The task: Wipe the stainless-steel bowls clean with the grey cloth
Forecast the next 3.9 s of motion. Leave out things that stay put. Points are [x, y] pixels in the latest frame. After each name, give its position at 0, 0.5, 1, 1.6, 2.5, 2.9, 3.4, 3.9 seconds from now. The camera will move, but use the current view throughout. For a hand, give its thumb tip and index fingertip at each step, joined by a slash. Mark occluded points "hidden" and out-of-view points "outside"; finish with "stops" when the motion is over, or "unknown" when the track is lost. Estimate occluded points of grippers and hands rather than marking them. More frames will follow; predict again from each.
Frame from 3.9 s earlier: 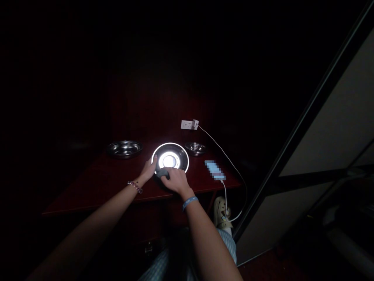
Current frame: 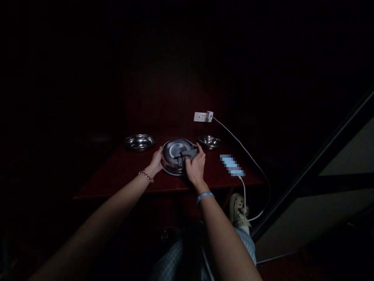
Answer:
stainless-steel bowl: [178, 157] [177, 155] [177, 154] [179, 156] [181, 154] [181, 153] [175, 150] [174, 147]
grey cloth: [188, 155] [182, 155] [196, 149] [198, 151] [170, 151] [172, 151] [190, 149] [167, 153]
right hand: [187, 157]/[195, 142] [176, 159]/[177, 145] [194, 151]/[200, 144] [190, 154]/[197, 144] [165, 167]/[161, 151] [166, 166]/[162, 150] [185, 154]/[191, 141] [161, 170]/[157, 156]

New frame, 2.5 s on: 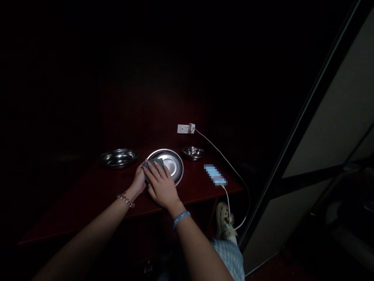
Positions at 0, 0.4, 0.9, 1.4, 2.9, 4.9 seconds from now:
stainless-steel bowl: [165, 168] [165, 167] [158, 165] [158, 160] [163, 169] [156, 163]
grey cloth: [153, 166] [155, 166] [174, 162] [150, 169] [176, 158] [178, 174]
left hand: [149, 160]/[149, 162] [149, 158]/[149, 162] [141, 160]/[147, 156] [142, 163]/[146, 158] [149, 159]/[157, 157] [136, 160]/[142, 155]
right hand: [147, 184]/[143, 167] [148, 183]/[144, 166] [169, 169]/[175, 155] [143, 189]/[139, 173] [171, 164]/[174, 149] [187, 164]/[173, 164]

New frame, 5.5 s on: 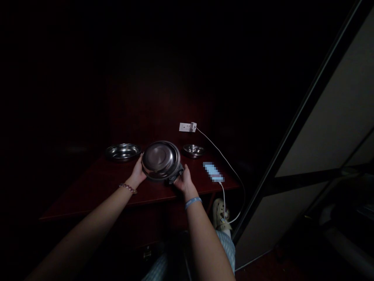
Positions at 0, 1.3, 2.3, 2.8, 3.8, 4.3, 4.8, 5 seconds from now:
stainless-steel bowl: [161, 161] [159, 159] [164, 161] [166, 166] [176, 158] [168, 155] [165, 166] [171, 162]
grey cloth: [176, 174] [177, 164] [177, 161] [183, 160] [191, 160] [187, 161] [183, 161] [187, 162]
left hand: [145, 154]/[150, 151] [141, 154]/[147, 150] [151, 156]/[156, 153] [153, 157]/[159, 155] [160, 160]/[166, 157] [153, 158]/[157, 153] stops
right hand: [183, 164]/[173, 162] [176, 160]/[172, 156] [180, 156]/[173, 153] [184, 156]/[179, 153] [192, 157]/[186, 153] unknown

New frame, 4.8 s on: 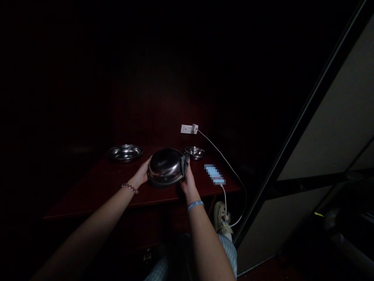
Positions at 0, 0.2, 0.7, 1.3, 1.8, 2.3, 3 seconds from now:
stainless-steel bowl: [167, 167] [172, 164] [174, 159] [168, 158] [167, 166] [170, 160] [168, 168]
grey cloth: [185, 163] [189, 164] [181, 163] [177, 164] [185, 167] [181, 166] [185, 166]

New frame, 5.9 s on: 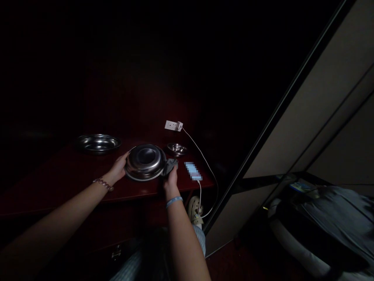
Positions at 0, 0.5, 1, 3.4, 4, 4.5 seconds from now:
stainless-steel bowl: [146, 162] [142, 161] [142, 163] hidden [143, 157] [140, 144]
grey cloth: [169, 166] [168, 162] [166, 158] [157, 153] [152, 140] [155, 145]

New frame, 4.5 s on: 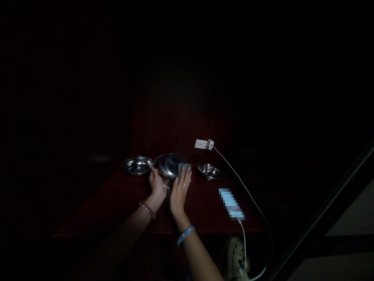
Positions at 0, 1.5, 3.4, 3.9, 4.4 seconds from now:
stainless-steel bowl: [169, 169] [170, 190] hidden [179, 180] [183, 181]
grey cloth: [183, 171] [189, 198] hidden [190, 178] [196, 182]
right hand: [177, 179]/[182, 166] [195, 188]/[189, 189] unknown

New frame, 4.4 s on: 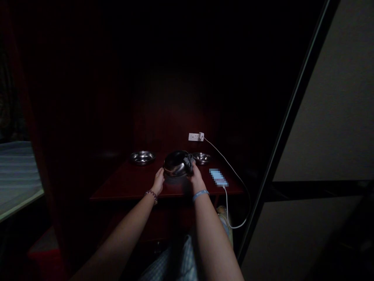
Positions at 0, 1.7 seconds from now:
grey cloth: [189, 163] [181, 168]
right hand: [191, 161]/[185, 161] [183, 165]/[179, 164]

